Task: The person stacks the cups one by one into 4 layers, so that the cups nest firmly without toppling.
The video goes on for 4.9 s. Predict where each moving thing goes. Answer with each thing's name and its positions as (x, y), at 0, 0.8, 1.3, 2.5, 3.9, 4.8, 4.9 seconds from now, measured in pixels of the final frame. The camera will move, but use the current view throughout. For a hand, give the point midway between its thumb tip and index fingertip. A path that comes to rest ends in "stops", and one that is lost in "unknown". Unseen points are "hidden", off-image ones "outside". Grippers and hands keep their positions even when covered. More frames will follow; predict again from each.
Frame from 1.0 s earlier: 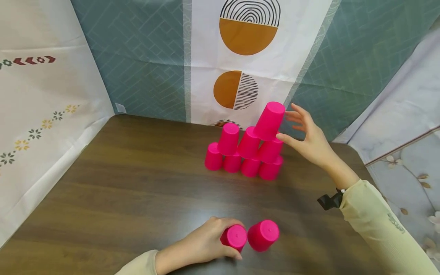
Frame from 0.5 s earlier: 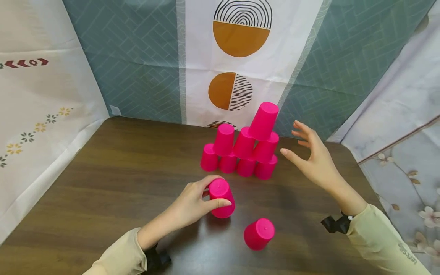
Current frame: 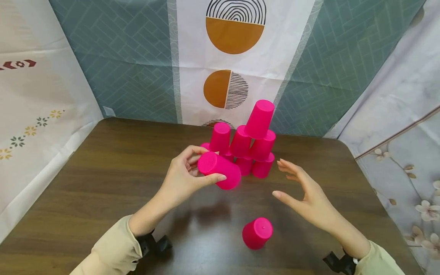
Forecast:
pink plastic cup: (220, 170) (227, 117) (231, 111) (238, 114) (241, 111) stops
pink plastic cup: (257, 233) (257, 233) (257, 229) (258, 229) (266, 185) (265, 128) (266, 120)
left hand: (215, 164) (225, 104) (231, 100) (241, 100) (232, 133) (253, 138) (255, 127)
right hand: (275, 178) (256, 225) (252, 231) (253, 232) (261, 183) (274, 134) (277, 125)

